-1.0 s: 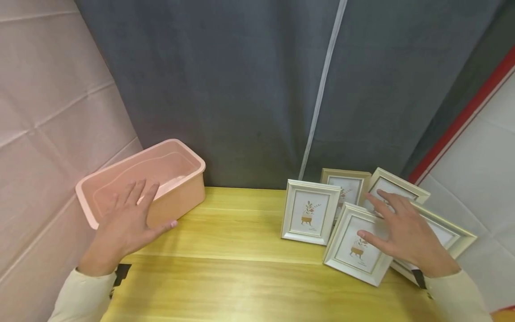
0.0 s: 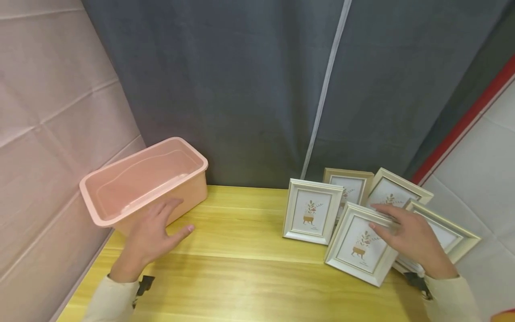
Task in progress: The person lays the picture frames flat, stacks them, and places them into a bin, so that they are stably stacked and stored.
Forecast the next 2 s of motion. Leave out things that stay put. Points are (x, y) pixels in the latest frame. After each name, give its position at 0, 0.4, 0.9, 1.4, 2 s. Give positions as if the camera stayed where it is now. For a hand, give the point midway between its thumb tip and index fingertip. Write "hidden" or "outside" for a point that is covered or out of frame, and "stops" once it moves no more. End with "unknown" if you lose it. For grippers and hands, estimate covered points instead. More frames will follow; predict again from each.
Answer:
white picture frame with deer print: (362, 245) (363, 245) (361, 246) (355, 252) (346, 261)
left hand: (186, 214) (195, 222) (208, 228) (221, 236) (246, 245)
right hand: (373, 217) (376, 218) (374, 222) (368, 226) (360, 230)

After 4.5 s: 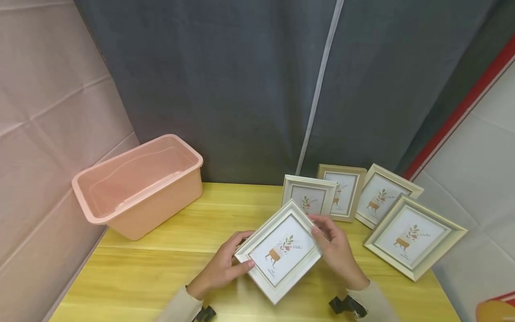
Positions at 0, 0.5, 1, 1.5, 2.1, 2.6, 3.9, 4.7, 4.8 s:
white picture frame with deer print: (280, 251) (270, 249) (266, 252) (257, 255) stops
left hand: (255, 248) (237, 242) (228, 239) (222, 235) (223, 240) (225, 240) (227, 244) stops
right hand: (312, 224) (308, 232) (302, 241) (291, 249) (286, 253) (286, 253) (295, 227) (308, 181) (310, 177)

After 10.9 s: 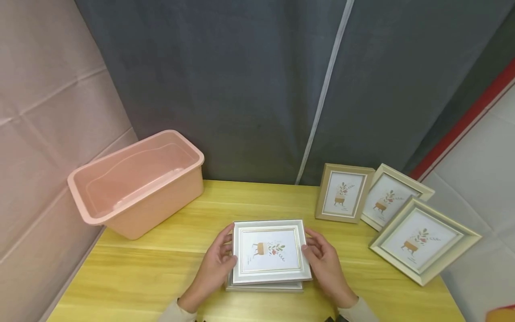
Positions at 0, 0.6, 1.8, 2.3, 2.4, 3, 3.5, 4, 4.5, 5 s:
right hand: (303, 239) (300, 246) (299, 250) (311, 242) (315, 239) (351, 227) (382, 216) (420, 203) (439, 197) (445, 201)

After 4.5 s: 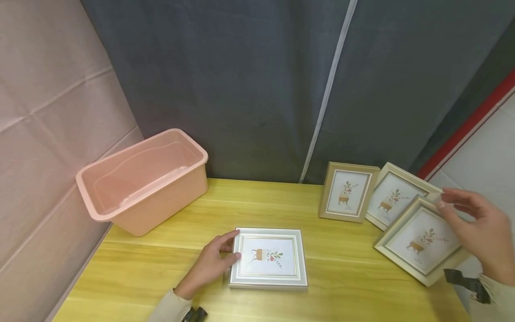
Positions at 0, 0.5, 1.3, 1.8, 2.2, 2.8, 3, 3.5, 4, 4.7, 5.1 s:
cream and pale green picture frame: (426, 241) (426, 241) (423, 243) (416, 248) (406, 245) (392, 242) (380, 241) (362, 243) (339, 246) (310, 261) (299, 262)
right hand: (446, 197) (452, 201) (442, 212) (430, 216) (424, 215) (423, 213) (414, 213) (396, 216) (371, 220) (337, 228) (329, 227)

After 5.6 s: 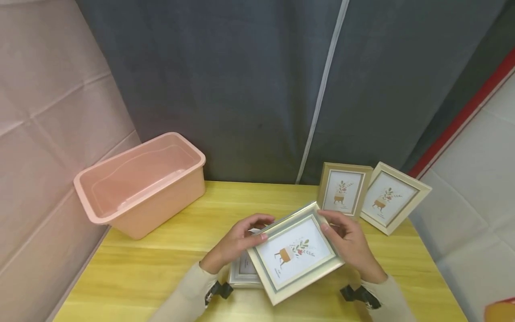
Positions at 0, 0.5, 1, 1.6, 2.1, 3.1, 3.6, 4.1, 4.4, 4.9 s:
cream and pale green picture frame: (294, 252) (286, 250) (278, 246) (272, 247) (270, 251) (268, 256) stops
left hand: (271, 228) (259, 229) (243, 228) (238, 232) (236, 231) (234, 237) stops
right hand: (321, 220) (314, 222) (309, 224) (303, 233) (301, 242) (297, 246) (296, 247) (302, 239) (315, 220) (332, 196)

